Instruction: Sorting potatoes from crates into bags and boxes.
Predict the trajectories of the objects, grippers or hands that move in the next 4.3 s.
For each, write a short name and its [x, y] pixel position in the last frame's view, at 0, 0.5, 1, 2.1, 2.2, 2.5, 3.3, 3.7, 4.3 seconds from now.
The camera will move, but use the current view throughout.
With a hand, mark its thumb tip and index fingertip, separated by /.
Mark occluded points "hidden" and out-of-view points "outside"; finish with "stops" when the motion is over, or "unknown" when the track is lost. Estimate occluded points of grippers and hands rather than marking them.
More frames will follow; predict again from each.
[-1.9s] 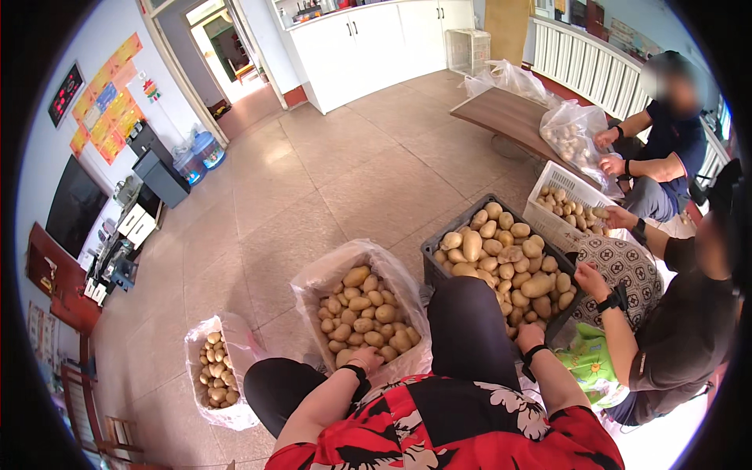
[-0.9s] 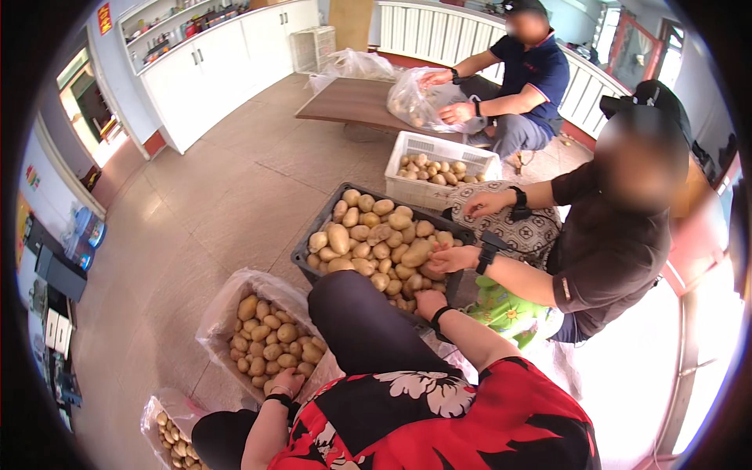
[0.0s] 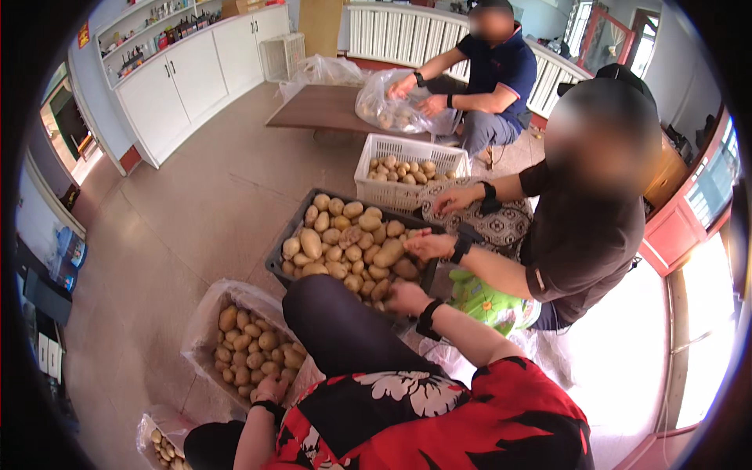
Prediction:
small oval potato: hidden [287, 321] [275, 360] [288, 345] hidden hidden hidden hidden hidden
left hand: [287, 380]/[279, 376] [260, 335]/[279, 335] [265, 351]/[275, 349] [284, 344]/[283, 340] [279, 343]/[275, 341] [282, 346]/[283, 344] [303, 375]/[299, 370] [302, 375]/[297, 370] [299, 367]/[295, 364]
right hand: [392, 305]/[392, 294] [288, 326]/[279, 315] [286, 308]/[283, 297] [405, 304]/[410, 300] [405, 303]/[411, 299] [405, 303]/[410, 298] [387, 297]/[396, 283] [376, 294]/[386, 288] [395, 293]/[400, 293]

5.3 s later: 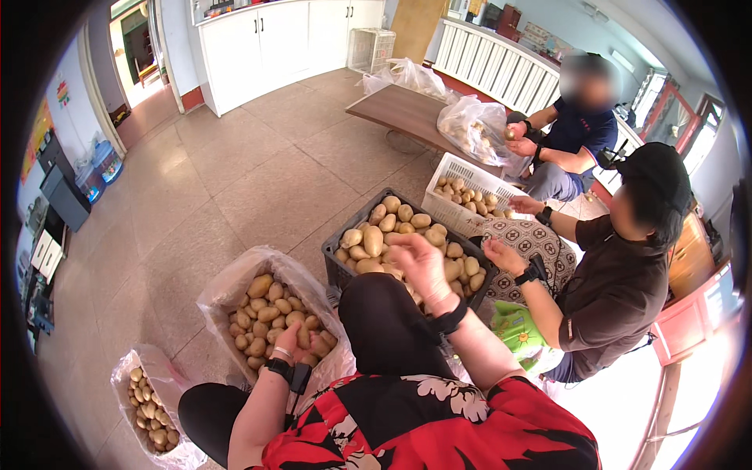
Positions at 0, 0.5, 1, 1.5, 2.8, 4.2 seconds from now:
large oblong potato: hidden hidden hidden hidden [350, 294] [289, 334]
left hand: [297, 322]/[308, 326] [284, 327]/[283, 322] [297, 333]/[291, 329] [262, 321]/[264, 321] [296, 277]/[322, 277] [286, 323]/[281, 326]
right hand: [394, 251]/[394, 244] [424, 318]/[433, 303] [437, 308]/[439, 301] [448, 312]/[444, 309] [360, 269]/[357, 263] [442, 333]/[444, 332]

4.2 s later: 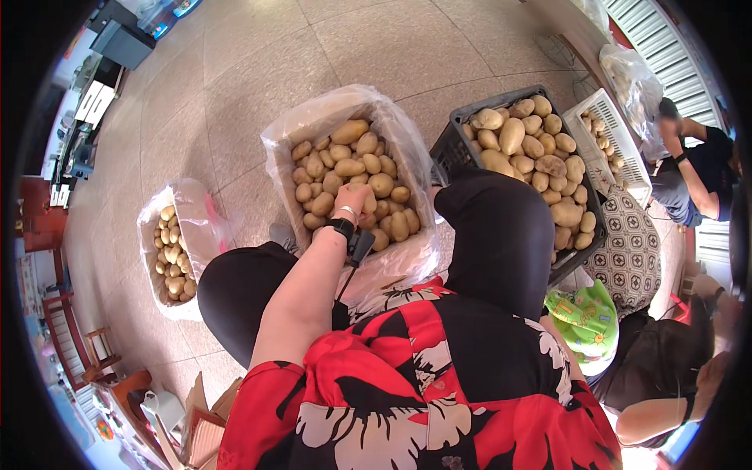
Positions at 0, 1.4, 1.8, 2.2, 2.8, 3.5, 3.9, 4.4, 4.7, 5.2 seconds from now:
large oblong potato: [365, 199] [357, 199] [346, 190] [336, 180] [332, 179] [334, 186] stops
left hand: [367, 185]/[358, 184] [361, 186]/[353, 179] [346, 181]/[343, 176] [330, 184]/[329, 180] [333, 178]/[325, 186] [193, 210]/[203, 178] [185, 321]/[188, 311] [181, 279]/[189, 273] [153, 245]/[160, 237] [290, 217]/[282, 221]
right hand: [525, 270]/[525, 269] [505, 263]/[516, 257] [510, 260]/[517, 258] [515, 259]/[519, 254] [514, 257]/[515, 256] [528, 244]/[532, 233] [539, 230]/[542, 220] [583, 185]/[560, 157] [266, 94]/[255, 101] [407, 158]/[415, 152]

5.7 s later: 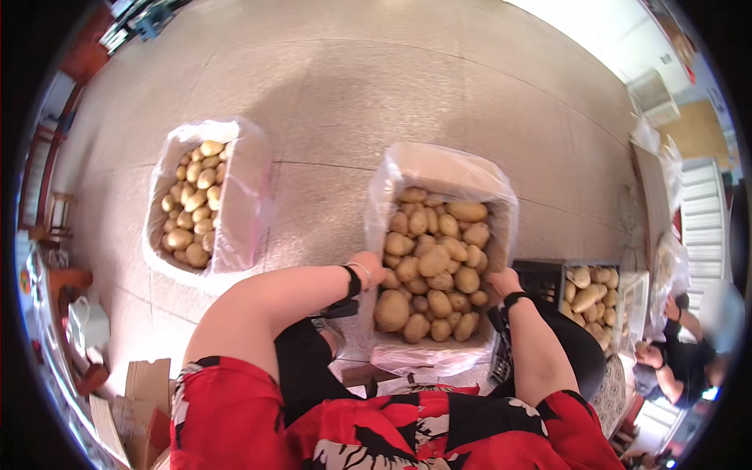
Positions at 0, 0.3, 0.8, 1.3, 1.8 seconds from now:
plastic-lined cardboard box of potatoes: [436, 258] [435, 258] [371, 217] [313, 215] [317, 209]
left hand: [382, 271]/[372, 278] [380, 268]/[370, 269] [304, 221]/[298, 221] [247, 225]/[240, 217] [251, 273]/[248, 279]
right hand: [489, 276]/[492, 274] [488, 274]/[493, 270] [431, 228]/[441, 226] [371, 235]/[371, 203] [406, 267]/[408, 240]

